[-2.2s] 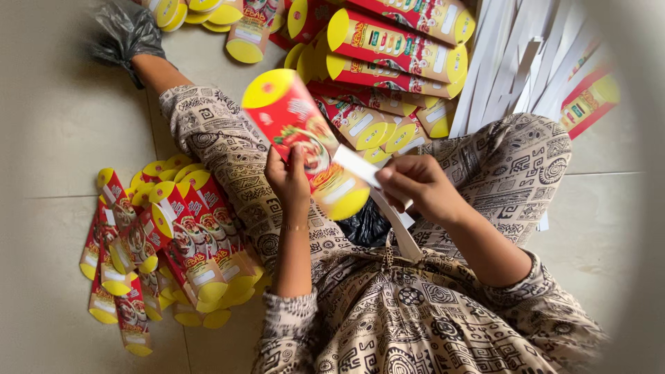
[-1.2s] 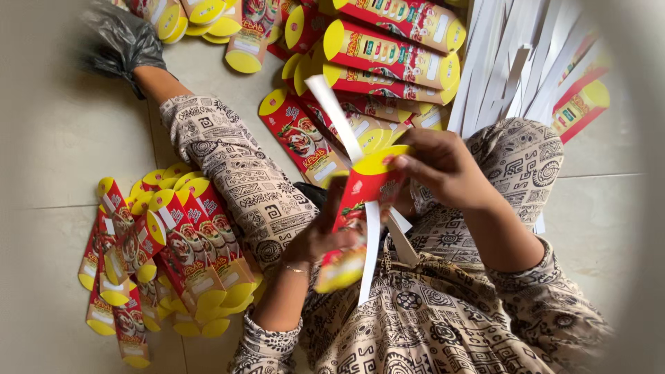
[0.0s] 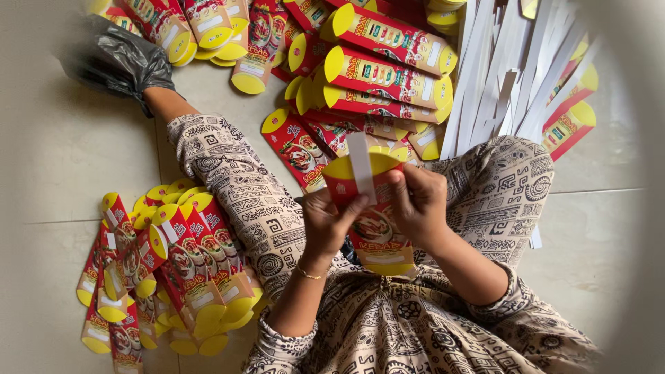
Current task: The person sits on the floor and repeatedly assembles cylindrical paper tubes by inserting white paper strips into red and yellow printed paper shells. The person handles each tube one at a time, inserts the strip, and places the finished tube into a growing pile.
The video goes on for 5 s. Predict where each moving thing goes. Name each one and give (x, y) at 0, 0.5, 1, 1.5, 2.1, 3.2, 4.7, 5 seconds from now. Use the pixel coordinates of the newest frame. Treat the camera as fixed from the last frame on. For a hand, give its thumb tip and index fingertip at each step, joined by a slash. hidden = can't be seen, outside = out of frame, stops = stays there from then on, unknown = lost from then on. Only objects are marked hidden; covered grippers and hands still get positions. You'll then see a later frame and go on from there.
red and yellow kebab paper shell: (372, 213) (322, 197) (192, 239) (188, 260) stops
red and yellow kebab paper shell: (298, 152) (298, 152) (298, 152) (302, 146) (310, 165) (345, 213) (359, 216) (274, 217)
white paper strip: (362, 171) (297, 174) (180, 232) (170, 239) stops
white paper strip: hidden hidden (369, 201) (375, 216) (352, 198) (382, 229) (346, 187) (237, 198)
left hand: (361, 193)/(364, 189) (305, 186)/(305, 187) (209, 219)/(135, 240) (313, 149)/(270, 152) (314, 187)/(315, 177) (329, 242)/(351, 196) (345, 196)/(346, 197) (238, 206)/(231, 203)
right hand: (386, 175)/(383, 188) (361, 227)/(368, 225) (396, 242)/(383, 245) (398, 236)/(385, 234) (365, 187)/(367, 203) (417, 147)/(419, 121) (378, 185)/(378, 194) (334, 258)/(348, 271)

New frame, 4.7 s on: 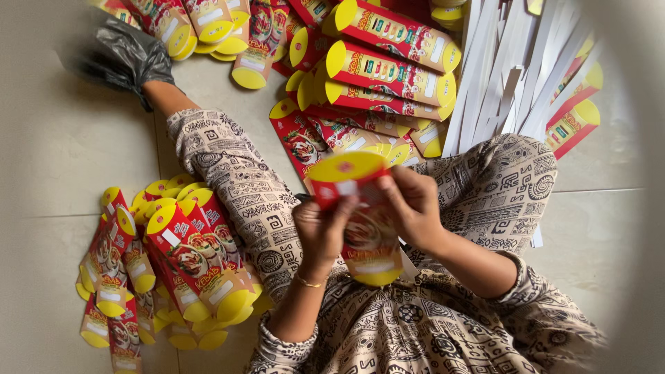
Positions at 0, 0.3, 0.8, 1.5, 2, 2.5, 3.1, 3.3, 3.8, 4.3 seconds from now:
red and yellow kebab paper shell: (362, 218) (275, 215) (191, 259) stops
red and yellow kebab paper shell: (301, 140) (301, 140) (301, 140) (311, 166) (364, 218) (354, 221) (364, 211) (375, 217) (374, 218) (327, 192)
white paper strip: (347, 188) (236, 197) (176, 232) stops
white paper strip: hidden hidden (419, 230) (349, 192) (383, 233) (378, 225) (391, 148) (358, 165) (360, 184) (308, 167)
left hand: (345, 197)/(347, 197) (237, 205)/(230, 203) (311, 149)/(260, 148) (305, 184)/(301, 172) (351, 227)/(354, 201) (350, 242)/(366, 197) (350, 238)/(372, 186) (356, 195)/(360, 179) (357, 182)/(361, 183) (306, 176)/(307, 173)
right hand: (379, 185)/(379, 194) (335, 259)/(348, 271) (366, 194)/(377, 191) (362, 190)/(356, 197) (384, 193)/(370, 189) (400, 169)/(393, 168) (389, 175)/(388, 160) (374, 181)/(368, 179) (388, 178)/(380, 183) (356, 237)/(358, 239)

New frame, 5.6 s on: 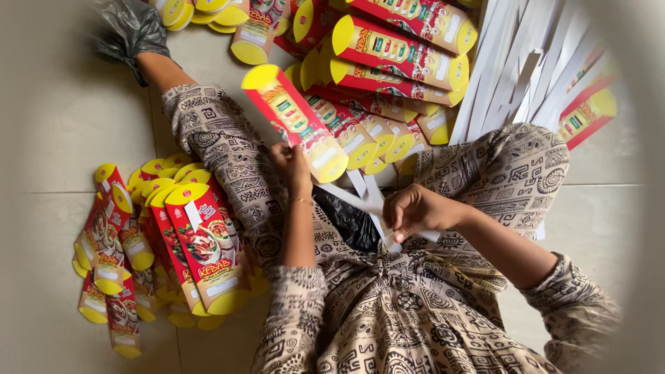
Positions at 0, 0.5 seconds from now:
red and yellow kebab paper shell: (294, 123) (346, 162)
white paper strip: (376, 213) (351, 168)
left hand: (296, 139)/(287, 135) (329, 184)/(339, 146)
right hand: (396, 239)/(398, 232) (363, 174)/(362, 175)

